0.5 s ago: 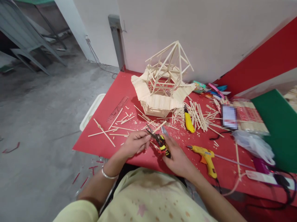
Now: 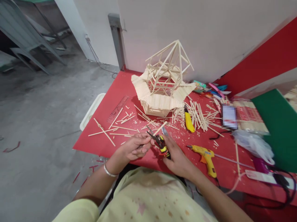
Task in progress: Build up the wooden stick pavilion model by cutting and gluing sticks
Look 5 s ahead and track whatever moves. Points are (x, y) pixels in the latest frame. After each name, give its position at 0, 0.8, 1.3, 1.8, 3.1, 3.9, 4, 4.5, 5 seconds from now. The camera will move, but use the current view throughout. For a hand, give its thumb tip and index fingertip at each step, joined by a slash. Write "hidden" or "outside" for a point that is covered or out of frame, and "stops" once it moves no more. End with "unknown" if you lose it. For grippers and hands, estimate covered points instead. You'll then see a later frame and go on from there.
black and yellow cutting pliers: (161, 143) (166, 147) (165, 150) (163, 146) (152, 141) stops
short wooden stick: (153, 135) (154, 133) (146, 131) (133, 117) (166, 71) stops
left hand: (150, 139)/(153, 143) (152, 135)/(154, 140) (151, 133)/(150, 123) (138, 119)/(138, 116) (163, 71)/(160, 65) stops
right hand: (165, 156)/(160, 136) (171, 159)/(162, 140) (171, 168)/(159, 156) (157, 153)/(155, 147) (177, 67)/(172, 78) (176, 69)/(171, 77) stops

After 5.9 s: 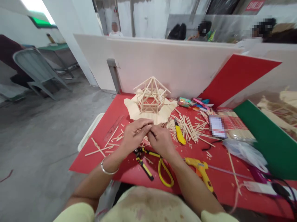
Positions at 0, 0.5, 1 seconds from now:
short wooden stick: (149, 125) (140, 144) hidden
left hand: (150, 127)/(154, 123) (141, 146)/(143, 143) (152, 152)/(153, 157)
right hand: (147, 130)/(145, 134) (158, 165)/(157, 157) (172, 174)/(170, 157)

